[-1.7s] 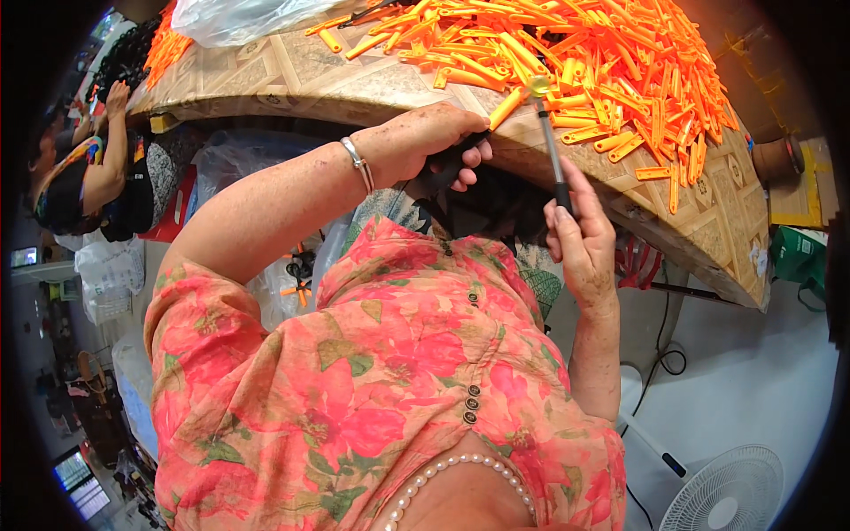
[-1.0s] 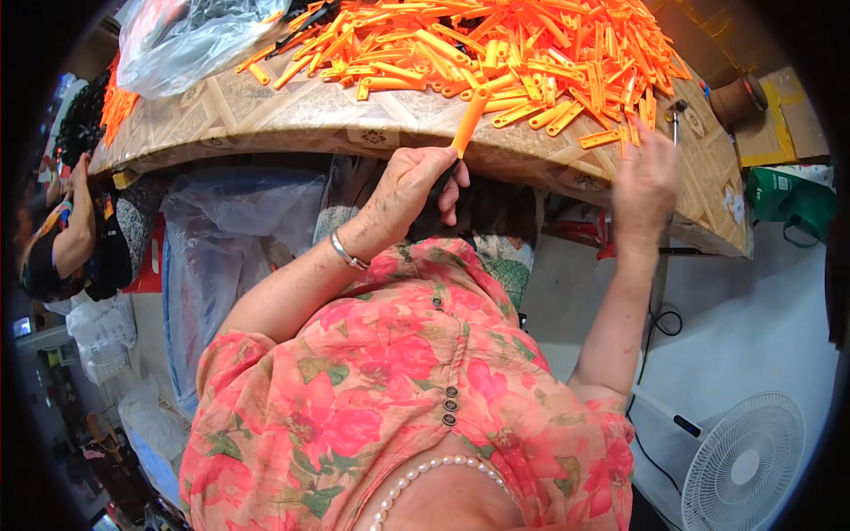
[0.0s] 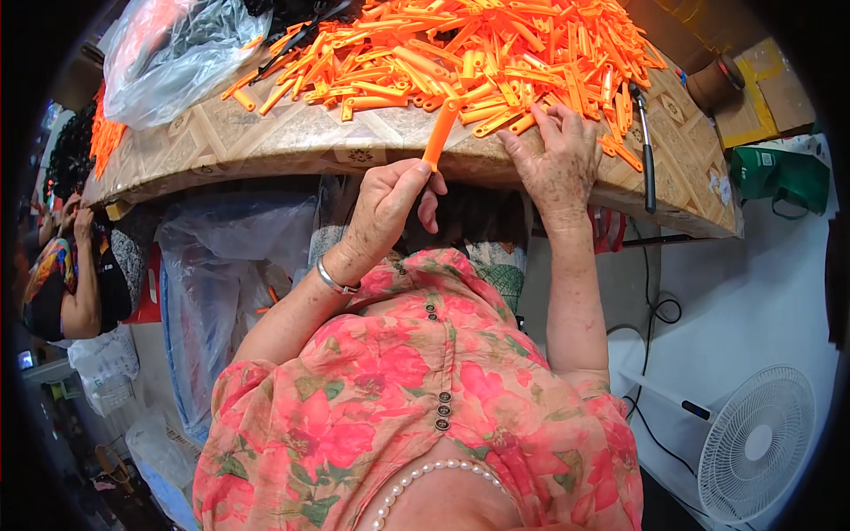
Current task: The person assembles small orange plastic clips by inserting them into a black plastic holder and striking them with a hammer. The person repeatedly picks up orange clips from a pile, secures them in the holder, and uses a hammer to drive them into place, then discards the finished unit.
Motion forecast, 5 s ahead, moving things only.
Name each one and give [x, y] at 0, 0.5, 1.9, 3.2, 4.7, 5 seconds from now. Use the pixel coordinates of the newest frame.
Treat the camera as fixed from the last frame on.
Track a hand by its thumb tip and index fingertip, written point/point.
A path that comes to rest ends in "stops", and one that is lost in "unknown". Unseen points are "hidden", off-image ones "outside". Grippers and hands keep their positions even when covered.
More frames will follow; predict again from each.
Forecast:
orange plastic handle half: [440, 134] [453, 143] [487, 224] [464, 229] [442, 216] [445, 217]
orange plastic handle half: [525, 122] [523, 130] [478, 201] [460, 202] [443, 202] [446, 206]
left hand: [423, 162]/[441, 194] [432, 168]/[445, 190] [428, 215]/[433, 184] [407, 218]/[436, 170] [415, 221]/[422, 191] [413, 226]/[419, 199]
right hand: [505, 135]/[538, 110] [503, 150]/[527, 123] [523, 218]/[512, 195] [505, 219]/[490, 197] [443, 225]/[442, 190] [437, 227]/[439, 195]

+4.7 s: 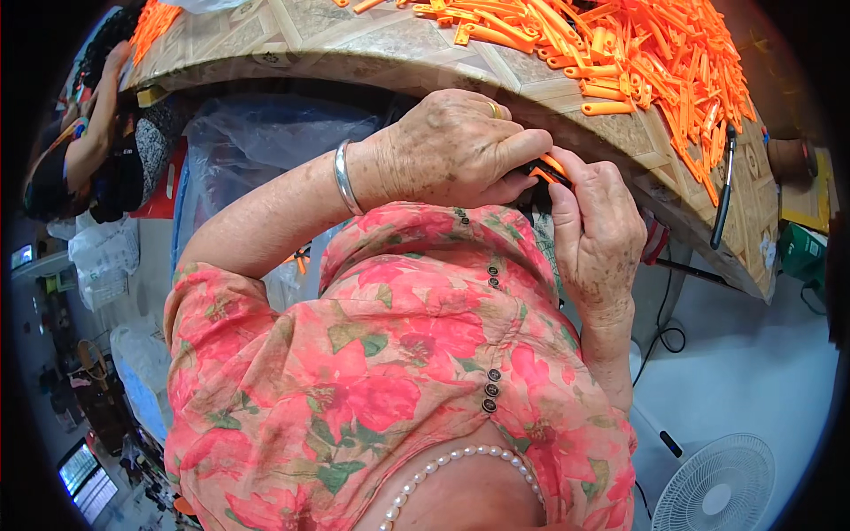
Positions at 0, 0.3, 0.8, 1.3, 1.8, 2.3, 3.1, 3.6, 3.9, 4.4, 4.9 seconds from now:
small hammer with black grip: [728, 186] [728, 186] [728, 186] [728, 186] [728, 186] [727, 168] [601, 145] [588, 135] [591, 125] stops
black plastic utensil head: hidden hidden hidden hidden [502, 150] [487, 141] [484, 143] [481, 142] [483, 138] [479, 130] [466, 135]
orange plastic handle half: [549, 179] [550, 181] [560, 193] [575, 158] [545, 83] [543, 80] [541, 84] [538, 84] [541, 81] [542, 80] [535, 82]
orange plastic handle half: [554, 165] [554, 170] [555, 174] [572, 147] [548, 81] [545, 77] [543, 81] [540, 81] [542, 78] [544, 77] [537, 81]
left hand: [513, 174]/[536, 146] [508, 177]/[528, 152] [513, 179]/[531, 160] [530, 165]/[531, 150] [530, 104]/[535, 126] [529, 99]/[530, 119] [526, 100]/[527, 121] [524, 97]/[524, 119] [526, 95]/[524, 120] [524, 92]/[518, 118] [507, 106]/[515, 117]
right hand: [548, 189]/[559, 153] [539, 188]/[553, 156] [536, 187]/[556, 169] [551, 157]/[567, 150] [576, 90]/[602, 60] [709, 189]/[731, 185] [598, 201]/[614, 154] [596, 191]/[606, 143] [597, 179]/[608, 134] stops

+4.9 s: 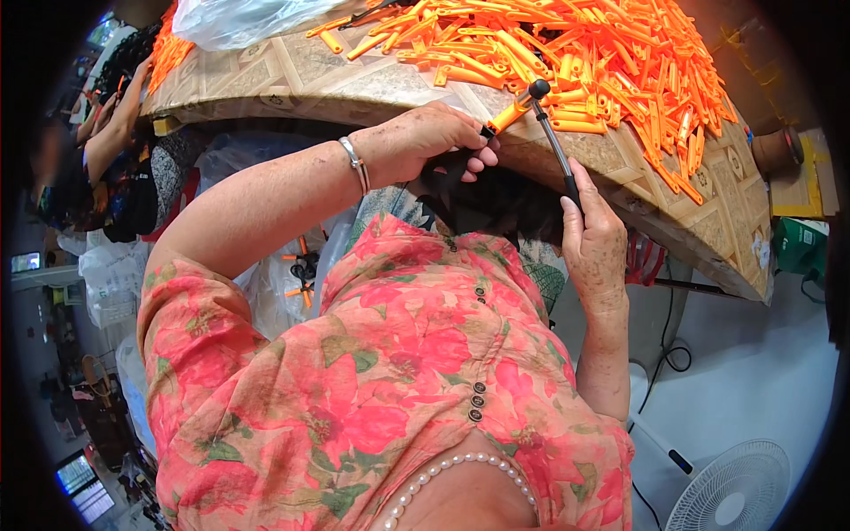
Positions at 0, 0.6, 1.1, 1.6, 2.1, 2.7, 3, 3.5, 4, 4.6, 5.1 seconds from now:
small hammer with black grip: [558, 149] [636, 157] [572, 164] [711, 173] [708, 187] stops
black plastic utensil head: [449, 169] [445, 166] [447, 166] [513, 64] [476, 90] [482, 138] [510, 147] [522, 167] hidden hidden hidden
orange plastic handle half: [509, 114] [507, 110] [508, 109] hidden hidden [554, 101] [549, 138] [554, 162] [537, 157] [519, 152] [513, 185]
orange plastic handle half: [510, 113] [508, 108] [509, 108] hidden hidden [555, 99] [550, 136] [555, 160] [538, 152] [519, 143] [515, 179]
left hand: [484, 139]/[493, 148] [481, 136]/[489, 144] [483, 136]/[491, 146] [498, 64]/[506, 53] [513, 73]/[514, 70] [516, 121]/[528, 117] [525, 155]/[536, 156] [529, 179]/[540, 180] [515, 174]/[509, 185] [487, 167]/[484, 157] [488, 197]/[480, 179]
right hand: [569, 200]/[575, 158] [634, 199]/[648, 165] [604, 206]/[618, 165] [705, 202]/[718, 182] [549, 120]/[543, 93] [564, 116]/[552, 89] [563, 155]/[550, 126] [560, 171]/[546, 150] [534, 176]/[516, 154] [524, 150]/[520, 130] [511, 188]/[519, 178]

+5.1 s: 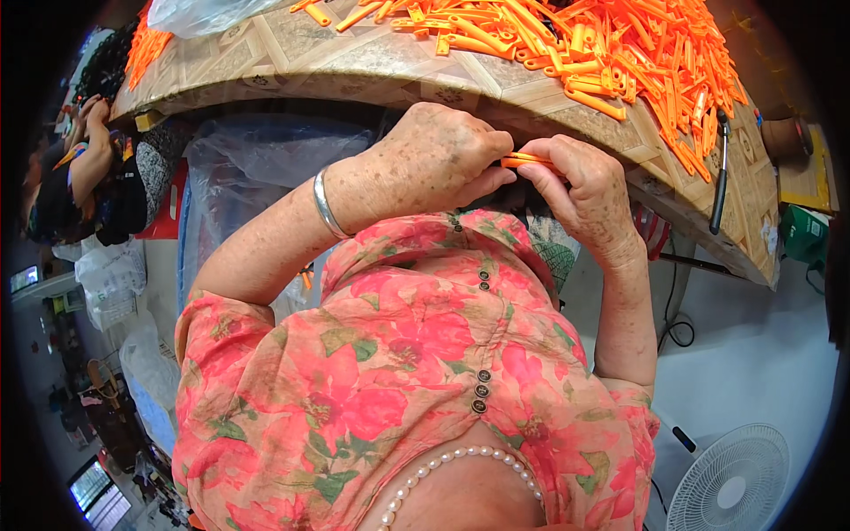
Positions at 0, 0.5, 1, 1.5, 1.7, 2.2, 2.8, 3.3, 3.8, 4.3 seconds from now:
small hammer with black grip: [724, 171] [724, 171] [724, 171] [725, 162] [727, 162] [570, 154] [564, 136] [569, 133] [604, 126] [572, 138]
black plastic utensil head: hidden hidden [475, 140] [477, 154] [477, 158] [482, 157] [483, 156] [482, 155] [472, 162] [447, 98]
orange plastic handle half: [526, 163] [527, 152] [526, 95] [528, 86] [523, 84] [525, 84] [523, 81] [521, 81] [518, 91] [488, 79]
orange plastic handle half: [527, 157] [529, 147] [527, 94] [530, 85] [525, 83] [526, 81] [524, 78] [522, 78] [519, 89] [489, 76]
left hand: [498, 175]/[489, 156] [502, 158]/[497, 144] [495, 131]/[516, 119] [497, 127]/[515, 121] [498, 128]/[513, 120] [502, 127]/[516, 120] [503, 127]/[516, 119] [501, 126]/[513, 117] [488, 128]/[506, 122] [440, 109]/[449, 82]
right hand: [524, 167]/[532, 155] [541, 156]/[548, 149] [537, 90]/[535, 76] [710, 187]/[724, 172] [720, 192]/[733, 178] [589, 212]/[594, 164] [590, 198]/[584, 145] [590, 192]/[587, 140] [605, 182]/[611, 136] [583, 197]/[587, 151]

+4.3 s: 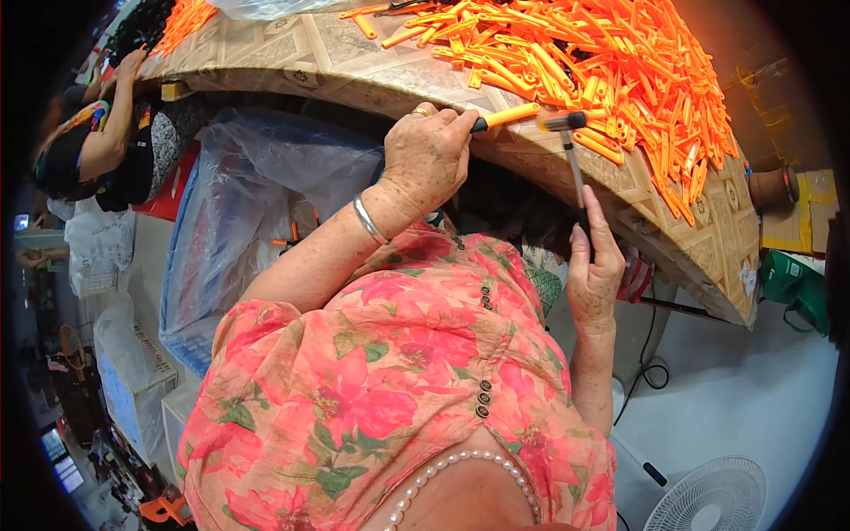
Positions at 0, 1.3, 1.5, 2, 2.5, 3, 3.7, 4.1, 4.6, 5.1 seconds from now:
small hammer with black grip: [576, 175] [726, 220] [719, 228] stops
orange plastic handle half: hidden [665, 201] [657, 195] [633, 180] [625, 187] [628, 183] [599, 182] [579, 179] [583, 205] [579, 200]
black plastic pasta server head: hidden hidden hidden hidden outside outside [511, 57] [530, 119] [538, 132] [532, 136]
left hand: [465, 135]/[477, 112] [440, 142]/[449, 108] [548, 162]/[564, 130] [563, 103]/[575, 71] outside outside [499, 30]/[519, 49] [544, 130]/[562, 145] [567, 172]/[574, 169] [565, 177]/[573, 170]
right hand: [579, 230]/[588, 188] [697, 224]/[718, 211] [626, 173]/[637, 164] [657, 177]/[652, 172] [650, 171]/[647, 163] [641, 172]/[648, 155] [613, 163]/[606, 144] [576, 187]/[574, 158] [574, 193]/[579, 180] [579, 196]/[586, 180]

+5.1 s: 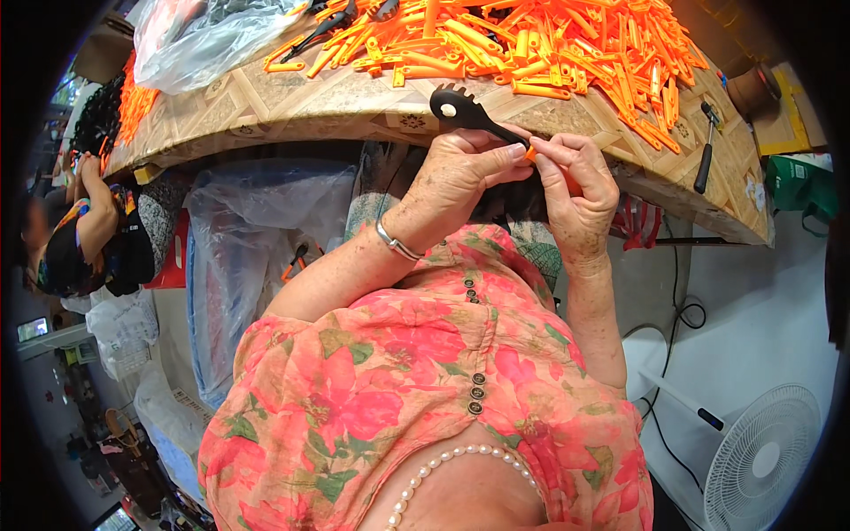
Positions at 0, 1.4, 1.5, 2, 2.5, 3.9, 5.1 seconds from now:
orange plastic handle half: [545, 162] [523, 183] [511, 175] [491, 120] [517, 153] [494, 116] [537, 142]
black plastic pasta server head: [469, 114] [483, 191] [490, 185] [458, 197] hidden hidden [498, 131]
left hand: [515, 145]/[523, 134] [497, 214]/[511, 194] [505, 192]/[511, 206] [470, 138]/[494, 175] [499, 170]/[492, 189] [465, 133]/[464, 159] [491, 149]/[481, 141]
right hand: [536, 159]/[537, 141] [533, 187]/[547, 181] [518, 174]/[529, 161] [488, 134]/[489, 108] [510, 162]/[512, 149] [571, 84]/[571, 74] [587, 134]/[595, 96]

